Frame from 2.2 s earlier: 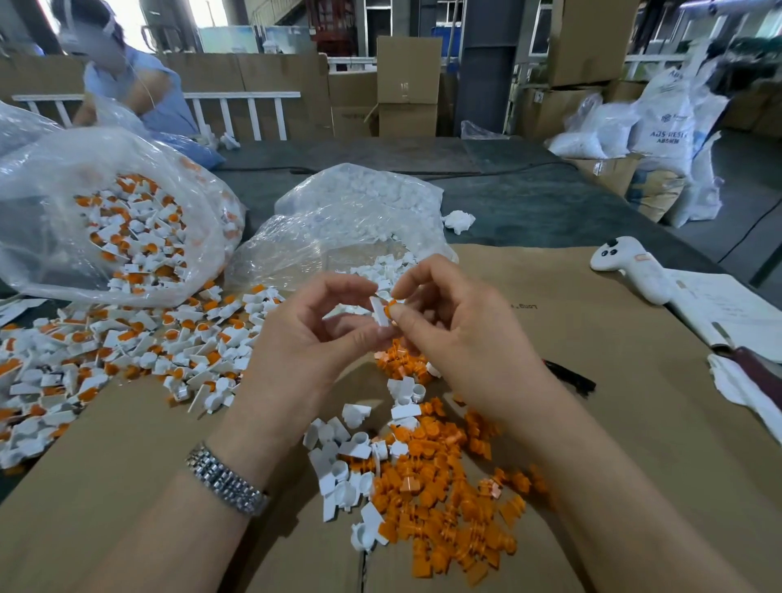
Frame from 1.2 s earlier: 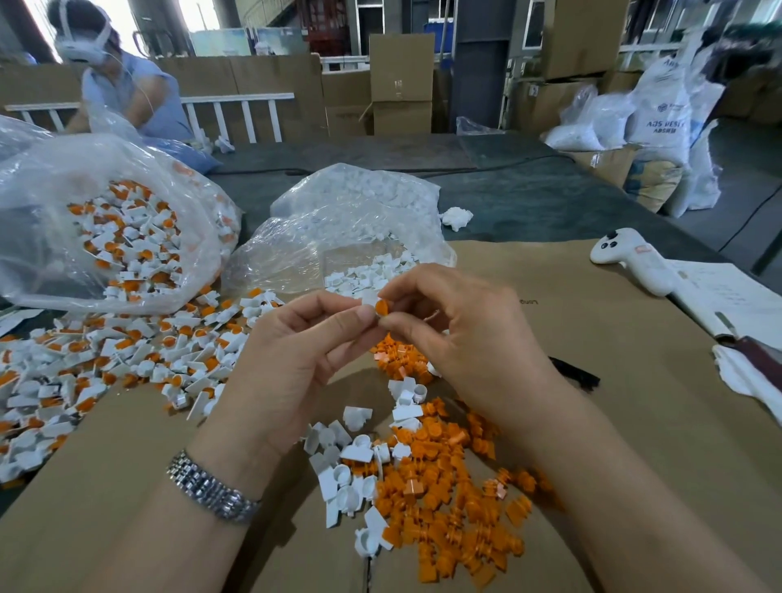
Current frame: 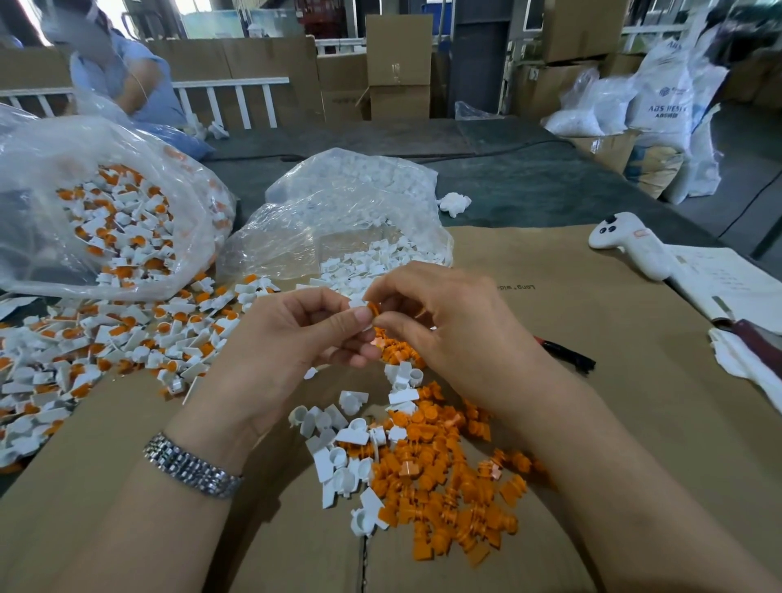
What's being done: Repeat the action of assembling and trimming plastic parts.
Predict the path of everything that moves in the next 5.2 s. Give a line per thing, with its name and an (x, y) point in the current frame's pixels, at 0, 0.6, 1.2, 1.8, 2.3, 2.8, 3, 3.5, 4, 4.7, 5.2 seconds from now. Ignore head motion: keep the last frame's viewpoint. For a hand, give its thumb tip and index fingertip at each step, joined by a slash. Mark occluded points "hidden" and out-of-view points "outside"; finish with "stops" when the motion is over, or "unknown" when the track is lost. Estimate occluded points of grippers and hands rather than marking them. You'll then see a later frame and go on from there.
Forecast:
cutting pliers with taped handles: (552, 350) (466, 323) (404, 300) (392, 306) (395, 310) (457, 284) (462, 308) (567, 349) stops
white plastic part: (360, 306) (337, 284) (336, 276) (336, 279) (338, 285) hidden hidden hidden hidden hidden hidden
orange plastic part: (371, 307) (350, 284) (350, 275) (349, 279) (350, 281) (304, 299) hidden hidden hidden hidden hidden
white plastic part: hidden hidden hidden hidden hidden hidden hidden hidden (390, 374) (394, 354) (398, 339)
left hand: (369, 316)/(372, 323) (347, 289)/(352, 298) (343, 279)/(349, 290) (344, 284)/(348, 295) (346, 290)/(351, 301) (292, 286)/(292, 303) (265, 308)/(264, 289) (390, 355)/(397, 346) (411, 385)/(418, 369) (429, 378)/(438, 366) (382, 334)/(396, 330)
right hand: (377, 317)/(366, 298) (461, 342)/(490, 341) (394, 322)/(407, 353) (381, 327)/(412, 359) (379, 323)/(424, 356) (433, 294)/(463, 308) (436, 323)/(477, 318) (421, 333)/(427, 305) (403, 352)/(412, 343) (415, 316)/(421, 321) (407, 305)/(407, 312)

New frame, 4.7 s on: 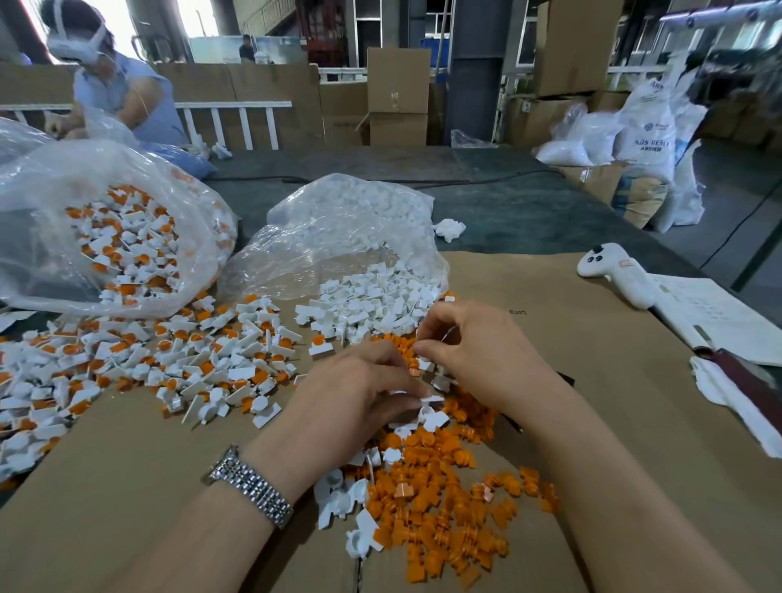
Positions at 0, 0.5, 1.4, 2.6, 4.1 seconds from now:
cutting pliers with taped handles: (565, 379) (565, 379) (565, 379) (565, 379) (408, 332)
white plastic part: (391, 377) (395, 363) (377, 330) (370, 322) (350, 303)
orange plastic part: hidden (400, 340) (390, 326) (382, 326) (361, 302)
left hand: (424, 401)/(433, 389) (380, 357)/(394, 354) (383, 345)/(386, 317) (376, 333)/(375, 329) (354, 304)/(354, 310)
right hand: (412, 341)/(418, 345) (405, 330)/(405, 336) (392, 320)/(395, 322) (382, 334)/(379, 314) (382, 343)/(406, 376)

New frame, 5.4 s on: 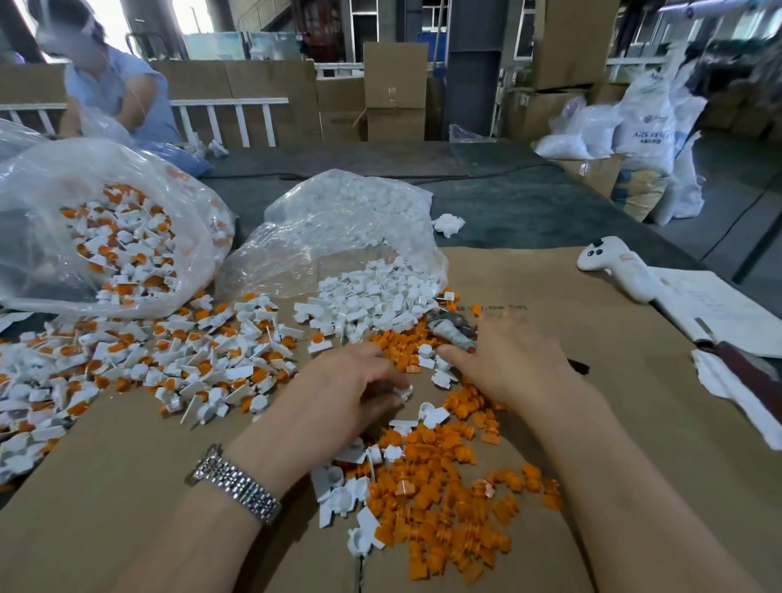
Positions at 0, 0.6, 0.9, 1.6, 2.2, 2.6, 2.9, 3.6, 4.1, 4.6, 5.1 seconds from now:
cutting pliers with taped handles: (455, 333) (556, 377) stops
white plastic part: (403, 393) (371, 343) (371, 336) (378, 334) (383, 330) (380, 330) (383, 318) (375, 320) (370, 319) (368, 324) (365, 323)
orange plastic part: hidden hidden (430, 401) (425, 312) (394, 318) (389, 325) (393, 324) (389, 318) (385, 318) (381, 326) (378, 325)
left hand: (407, 393)/(413, 381) (376, 348)/(370, 345) (375, 343)/(369, 335) (379, 348)/(373, 328) (375, 336)/(381, 321) (373, 336)/(377, 328) (387, 345)/(383, 310) (385, 336)/(380, 303) (381, 323)/(373, 306) (374, 336)/(372, 328) (370, 332)/(370, 325)
right hand: (436, 344)/(478, 330) (428, 367)/(435, 342) (430, 396)/(422, 390) (437, 315)/(415, 301) (405, 315)/(398, 305) (399, 321)/(389, 316) (397, 325)/(392, 316) (397, 328)/(386, 303) (389, 324)/(378, 298) (381, 330)/(369, 309) (380, 334)/(375, 313)

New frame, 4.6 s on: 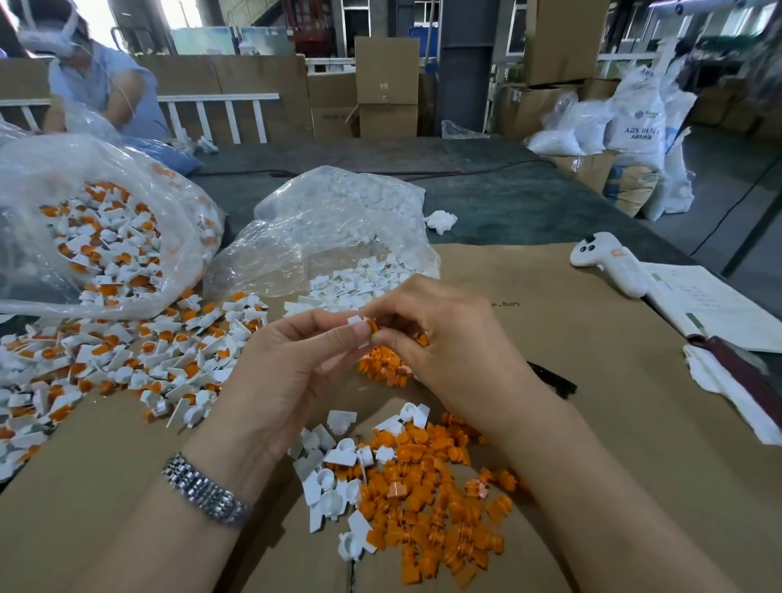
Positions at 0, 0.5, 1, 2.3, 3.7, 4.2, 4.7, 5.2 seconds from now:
cutting pliers with taped handles: (546, 375) (546, 375) (452, 345) (389, 325) (519, 356) stops
white plastic part: (358, 323) (355, 322) (327, 307) (327, 297) hidden hidden hidden hidden
orange plastic part: (371, 325) (369, 324) (339, 309) (338, 297) hidden hidden hidden hidden
white plastic part: hidden hidden hidden hidden hidden hidden (399, 386) (375, 358)
left hand: (364, 336)/(362, 328) (361, 331)/(360, 325) (332, 311)/(330, 305) (333, 303)/(332, 298) (257, 311)/(255, 305) (417, 410)/(428, 393) (390, 389)/(390, 384) (377, 368)/(378, 347)
right hand: (372, 329)/(360, 308) (371, 333)/(365, 312) (442, 364)/(479, 354) (376, 345)/(401, 375) (423, 363)/(418, 344) (412, 371)/(412, 351) (380, 365)/(383, 363) (399, 358)/(390, 350)

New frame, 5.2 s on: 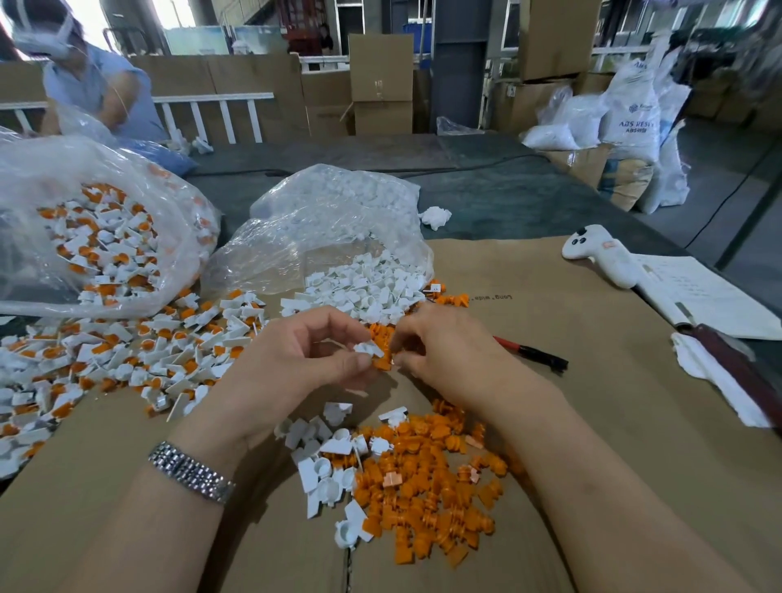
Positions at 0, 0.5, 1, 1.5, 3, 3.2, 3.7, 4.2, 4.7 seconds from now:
cutting pliers with taped handles: (510, 346) (510, 346) (510, 346) (510, 346) (510, 346) (447, 339) (434, 281) (381, 317) (370, 323)
white plastic part: (368, 350) (371, 339) (360, 337) (362, 334) (340, 311) (336, 307) (325, 295) (319, 288) (314, 294)
orange plastic part: hidden (381, 311) (363, 324) hidden (351, 311) (348, 308) (338, 293) (330, 287) (325, 292)
left hand: (370, 360)/(370, 340) (355, 335)/(371, 325) (351, 320)/(366, 323) (363, 337)/(379, 314) (348, 314)/(346, 329) (342, 311)/(344, 328) (335, 298)/(339, 310) (327, 294)/(329, 308) (322, 298)/(318, 314)
right hand: (392, 351)/(384, 344) (387, 307)/(384, 306) (367, 319)/(367, 318) (371, 323)/(372, 321) (401, 313)/(423, 296) (443, 365)/(475, 338) (430, 306)/(438, 326) (373, 336)/(381, 368) (357, 337)/(396, 370)

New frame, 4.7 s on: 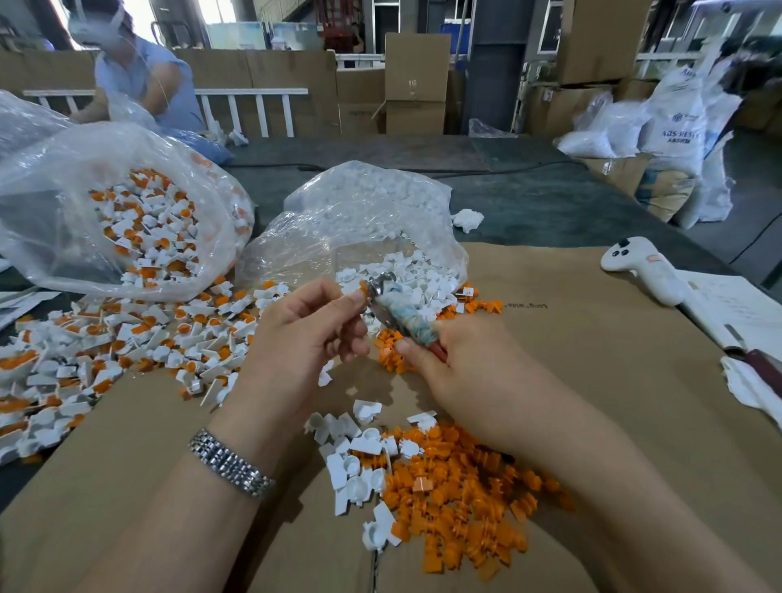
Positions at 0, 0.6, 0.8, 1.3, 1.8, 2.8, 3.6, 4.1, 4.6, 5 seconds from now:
cutting pliers with taped handles: (415, 324) (493, 303) (494, 316) (479, 331) (595, 374) stops
white plastic part: hidden hidden hidden (448, 364) (404, 339) (395, 334) (409, 330) (395, 315) stops
left hand: (360, 295)/(356, 310) (324, 291)/(323, 287) (400, 356)/(409, 337) (443, 381)/(452, 361) (406, 338)/(402, 329) (401, 348)/(407, 325) (412, 338)/(419, 317) (391, 331)/(404, 310) (397, 321)/(402, 307) (398, 328)/(391, 320)
right hand: (394, 336)/(434, 373) (468, 311)/(504, 324) (472, 325)/(508, 325) (455, 337)/(494, 330) (466, 364)/(464, 355) (432, 325)/(428, 324) (411, 327)/(416, 324) (407, 326)/(402, 304) (408, 323)/(399, 297) (406, 324)/(393, 299)

